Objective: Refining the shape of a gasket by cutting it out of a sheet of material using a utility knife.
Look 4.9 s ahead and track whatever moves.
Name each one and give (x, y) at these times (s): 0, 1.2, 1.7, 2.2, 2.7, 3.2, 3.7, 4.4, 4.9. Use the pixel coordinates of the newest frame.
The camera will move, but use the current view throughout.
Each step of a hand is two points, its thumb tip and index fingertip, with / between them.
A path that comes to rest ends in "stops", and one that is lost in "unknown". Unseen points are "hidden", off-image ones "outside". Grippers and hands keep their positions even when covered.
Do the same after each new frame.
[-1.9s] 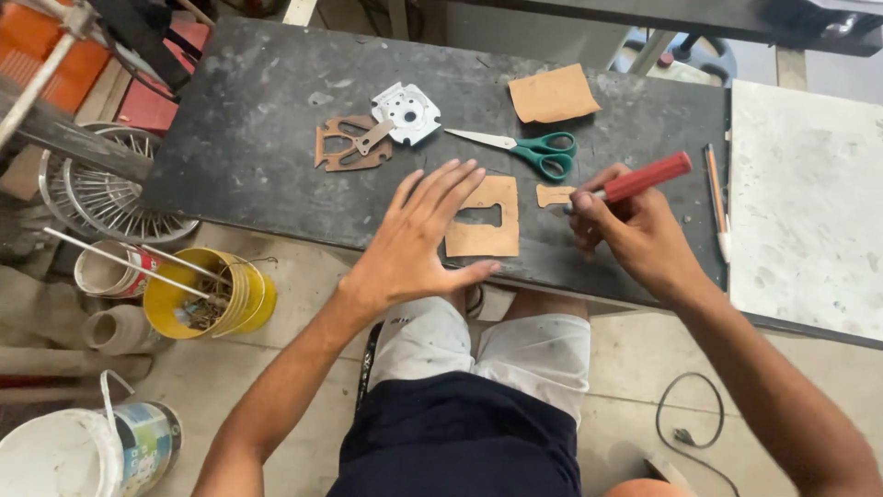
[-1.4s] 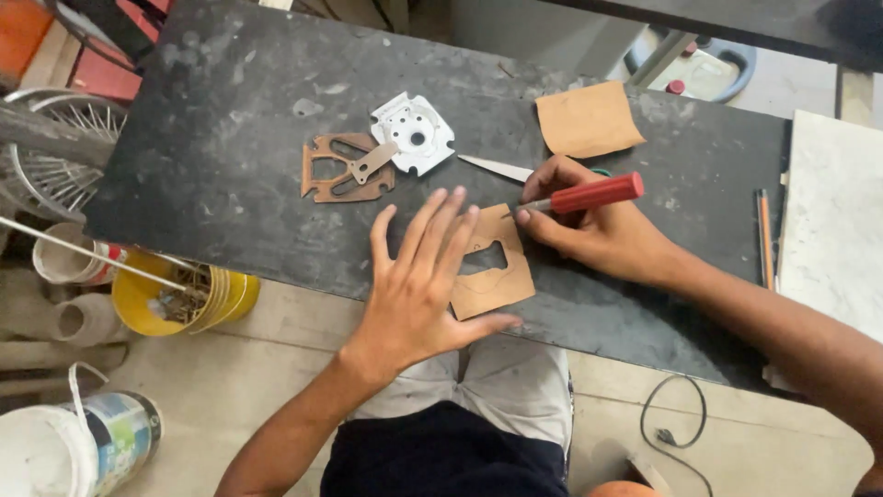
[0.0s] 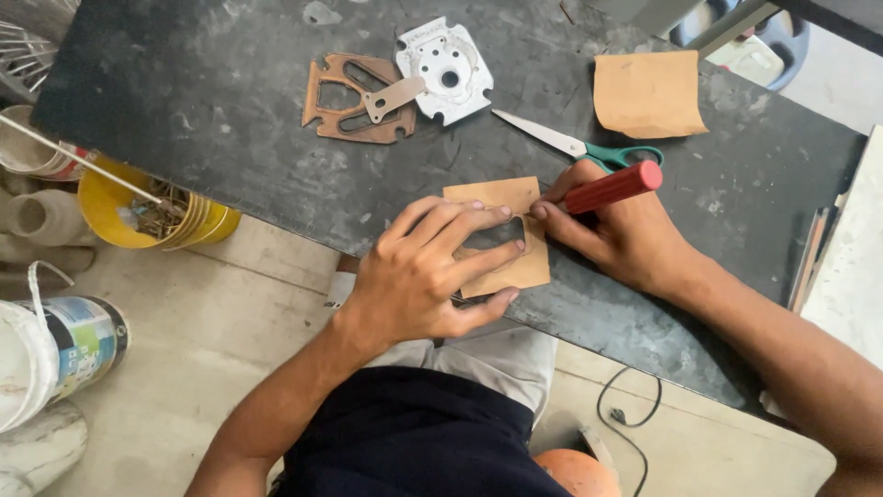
tan gasket sheet with cut-out hole: (497, 236) (499, 241) (506, 256) (508, 259) (517, 262) (518, 264) (516, 265) (516, 268) (521, 260)
red-handled utility knife: (595, 193) (644, 172) (636, 199) (602, 196) (591, 200) (590, 200) (585, 206) (601, 201) (618, 182)
left hand: (520, 285)/(522, 248) (509, 291)/(516, 248) (545, 348)/(487, 209) (506, 314)/(461, 230) (521, 320)/(478, 238) (513, 316)/(481, 245) (498, 308)/(482, 245) (502, 305)/(479, 245) (513, 321)/(527, 260)
right hand: (540, 214)/(555, 209) (579, 189)/(576, 178) (568, 211)/(565, 209) (548, 216)/(545, 216) (534, 224)/(528, 199) (537, 226)/(528, 204) (535, 232)/(525, 210) (541, 224)/(532, 205) (561, 206)/(557, 207)

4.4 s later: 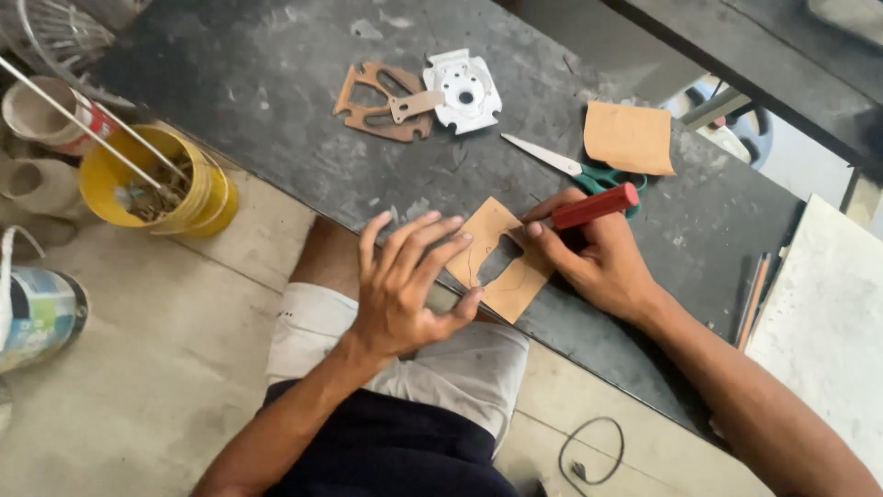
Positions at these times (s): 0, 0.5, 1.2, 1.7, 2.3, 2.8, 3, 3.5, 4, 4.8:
red-handled utility knife: (581, 211) (596, 197) (577, 217) (570, 237) (569, 212) (568, 244) (581, 228) (577, 229) (580, 230) (589, 237)
left hand: (484, 292)/(471, 235) (491, 321)/(511, 257) (485, 306)/(515, 266) (487, 309)/(515, 262) (479, 312)/(514, 265) (485, 309)/(512, 260) (481, 311)/(513, 262) (484, 308)/(514, 263) (486, 312)/(514, 264) (479, 314)/(514, 262)
right hand: (527, 225)/(521, 209) (546, 212)/(542, 215) (528, 233)/(530, 227) (522, 241)/(522, 238) (524, 223)/(532, 227) (521, 234)/(527, 240) (532, 228)/(537, 231) (530, 229)/(541, 237) (531, 231)/(543, 239) (540, 231)/(545, 239)

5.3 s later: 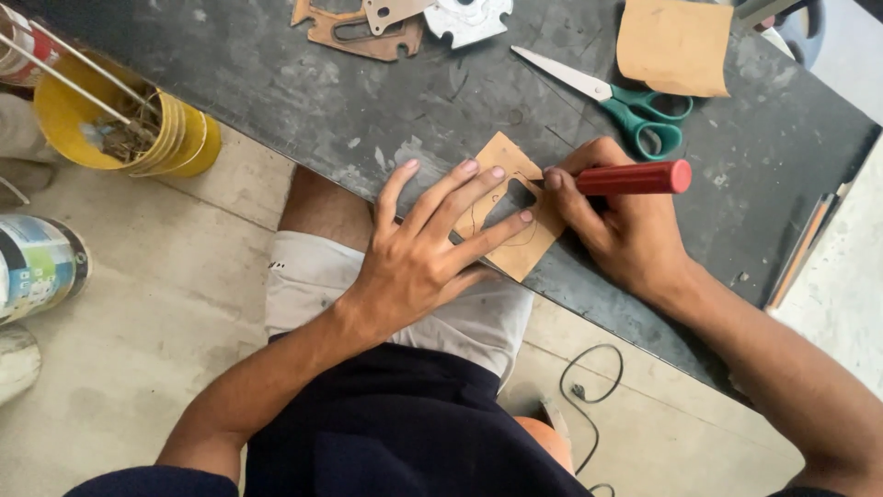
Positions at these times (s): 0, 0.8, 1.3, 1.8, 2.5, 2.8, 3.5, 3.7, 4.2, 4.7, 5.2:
red-handled utility knife: (615, 179) (601, 193) (686, 176) (629, 185) (625, 187) (620, 193) (618, 177) (680, 142) (746, 146) (654, 179) (730, 230)
right hand: (555, 177)/(563, 189) (543, 180)/(564, 198) (619, 155)/(630, 168) (569, 184)/(583, 184) (564, 188)/(583, 187) (562, 193)/(575, 192) (558, 181)/(552, 178) (610, 149)/(623, 112) (867, 83)/(750, 190) (726, 160)/(648, 207) (832, 171)/(657, 189)

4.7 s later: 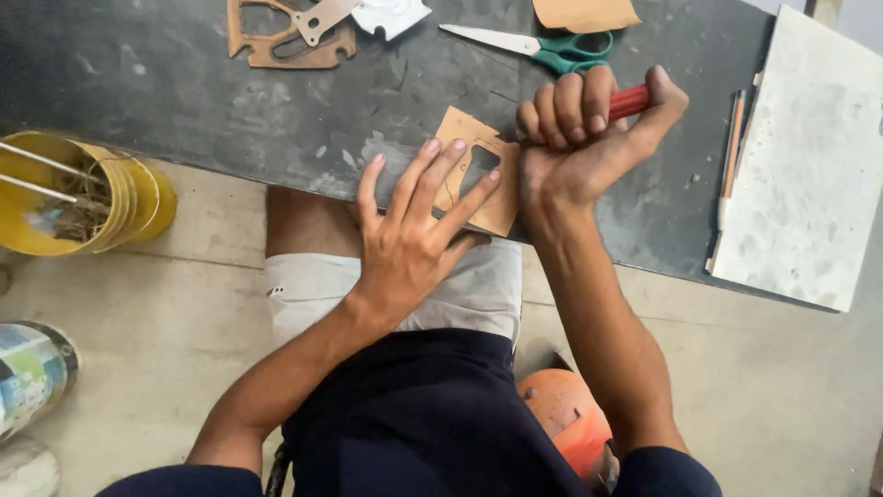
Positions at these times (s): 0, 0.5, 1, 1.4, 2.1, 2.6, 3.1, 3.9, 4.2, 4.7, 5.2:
red-handled utility knife: (596, 109) (667, 133) (571, 127) (577, 125) (586, 112) (592, 114) (590, 124) (609, 111) (586, 114) (572, 115) (575, 117)
right hand: (649, 76)/(598, 135) (727, 60)/(601, 117) (532, 154)/(557, 119) (537, 147)/(527, 134) (540, 130)/(542, 111) (546, 132)/(539, 111) (555, 148)/(538, 122) (542, 127)/(550, 110) (527, 136)/(525, 132) (515, 140)/(514, 134) (514, 143)/(514, 140)

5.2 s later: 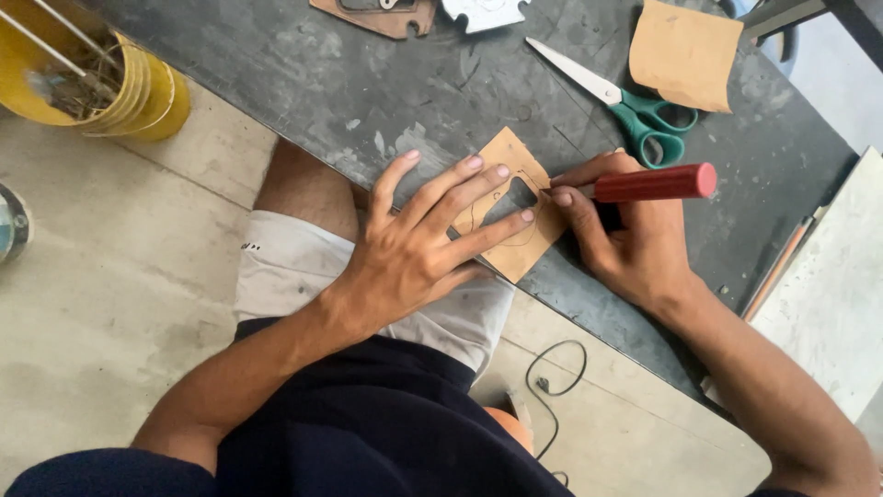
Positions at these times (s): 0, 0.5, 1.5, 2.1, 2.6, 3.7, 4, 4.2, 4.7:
red-handled utility knife: (635, 186) (634, 185) (636, 188) (633, 201) (635, 187) (679, 214) (645, 202) (641, 200) (640, 208)
right hand: (560, 189)/(560, 186) (561, 188)/(562, 179) (562, 188)/(564, 182) (554, 201)/(559, 193) (556, 198)/(556, 190) (621, 200)/(641, 196) (586, 195)/(586, 213) (589, 199)/(604, 187) (584, 204)/(603, 191)

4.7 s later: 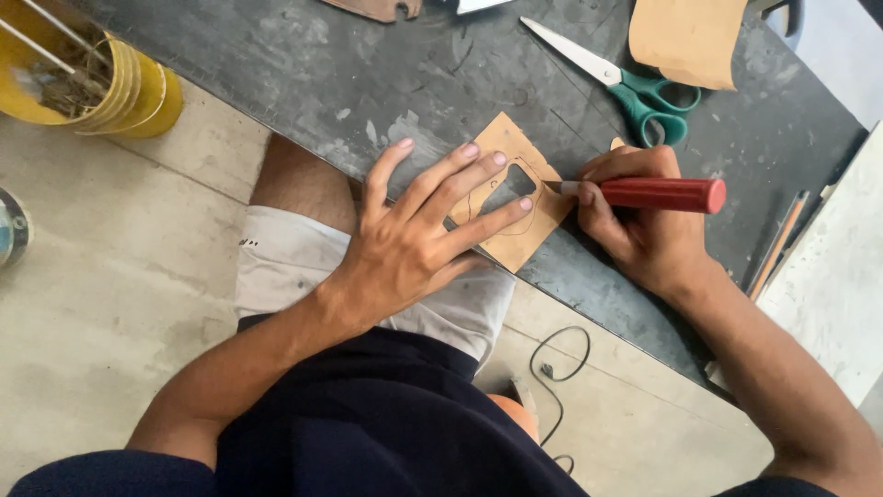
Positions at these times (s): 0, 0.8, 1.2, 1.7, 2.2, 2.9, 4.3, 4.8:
tan gasket sheet with cut-out hole: (509, 192) (509, 191) (508, 191) (508, 193) (509, 192) (510, 191) (509, 192) (505, 213)
red-handled utility knife: (640, 192) (642, 188) (637, 191) (651, 201) (635, 197) (639, 207) (633, 191) (700, 184)
left hand: (486, 254)/(529, 199) (487, 257)/(528, 199) (485, 247)/(528, 199) (480, 253)/(530, 199) (481, 244)/(528, 198) (478, 252)/(527, 199) (479, 254)/(528, 198) (457, 246)/(525, 222)
right hand: (583, 189)/(602, 175) (584, 187)/(601, 173) (577, 191)/(592, 176) (592, 188)/(597, 186) (577, 189)/(596, 179) (577, 187)/(580, 207) (573, 184)/(598, 183) (647, 164)/(667, 164)

